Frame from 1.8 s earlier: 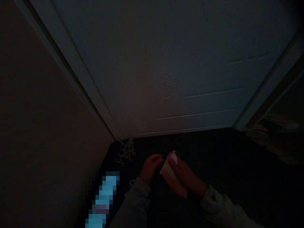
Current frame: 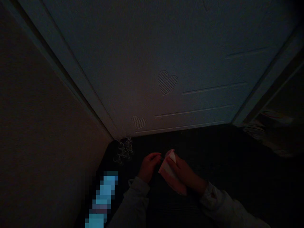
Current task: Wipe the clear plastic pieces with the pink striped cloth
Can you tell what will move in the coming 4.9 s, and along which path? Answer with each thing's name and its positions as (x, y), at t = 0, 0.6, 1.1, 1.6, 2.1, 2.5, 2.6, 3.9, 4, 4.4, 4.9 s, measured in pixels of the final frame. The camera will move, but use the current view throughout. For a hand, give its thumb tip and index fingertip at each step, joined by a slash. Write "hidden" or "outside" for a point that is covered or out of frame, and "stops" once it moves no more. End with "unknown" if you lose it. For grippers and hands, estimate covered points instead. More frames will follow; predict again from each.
right hand: (168, 158)/(167, 160) (168, 158)/(167, 161) (168, 158)/(167, 161) (168, 158)/(167, 160) (168, 158)/(166, 160) (168, 158)/(166, 160) (167, 159)/(166, 160) (166, 160)/(167, 158) (167, 159)/(168, 157) (167, 160)/(166, 157) (165, 164)/(165, 159)

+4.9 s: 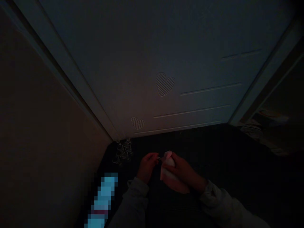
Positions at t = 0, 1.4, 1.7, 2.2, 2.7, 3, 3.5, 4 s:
pink striped cloth: (171, 172) (173, 175) (172, 173) (173, 170) (174, 169) (179, 155) (171, 161) (175, 156)
small clear plastic piece: (161, 158) (161, 161) (161, 159) (161, 158) (160, 159) (159, 156) (160, 155) (157, 151)
left hand: (155, 153)/(157, 153) (156, 154)/(158, 155) (155, 154)/(157, 153) (153, 152)/(155, 152) (153, 152)/(155, 152) (149, 151)/(152, 150) (151, 151)/(153, 150) (146, 149)/(148, 148)
right hand: (164, 165)/(164, 160) (167, 164)/(166, 165) (167, 160)/(165, 161) (168, 159)/(167, 148) (172, 152)/(169, 156) (184, 144)/(180, 145) (171, 157)/(168, 156) (181, 146)/(178, 147)

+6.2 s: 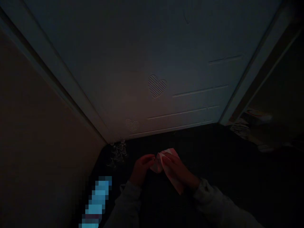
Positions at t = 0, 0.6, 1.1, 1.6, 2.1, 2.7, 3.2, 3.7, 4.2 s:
pink striped cloth: (165, 161) (165, 166) (164, 165) (166, 167) (167, 167) (167, 166) (165, 154) (160, 146) (160, 145)
small clear plastic piece: (156, 160) (155, 160) (157, 161) (158, 160) (157, 160) (157, 160) (153, 144) (147, 137) (149, 144)
left hand: (153, 158)/(154, 156) (150, 156)/(151, 156) (152, 157)/(153, 156) (153, 158)/(154, 154) (152, 157)/(153, 154) (153, 159)/(153, 155) (148, 144)/(149, 139) (141, 135)/(143, 132) (144, 147)/(144, 138)

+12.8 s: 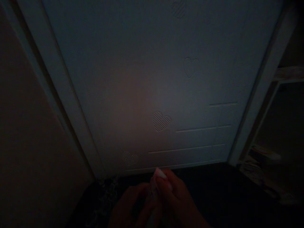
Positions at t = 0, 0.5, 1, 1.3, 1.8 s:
pink striped cloth: (158, 191) (166, 199) (165, 197) (164, 198) (162, 199)
small clear plastic piece: (151, 189) (160, 183) (160, 183) (158, 183) (156, 182)
left hand: (152, 195)/(152, 185) (159, 186)/(158, 182) (158, 184)/(157, 181) (156, 183)/(156, 181) (154, 182)/(154, 180)
right hand: (157, 174)/(154, 185) (163, 170)/(163, 180) (163, 174)/(161, 179) (163, 178)/(161, 181) (160, 180)/(158, 183)

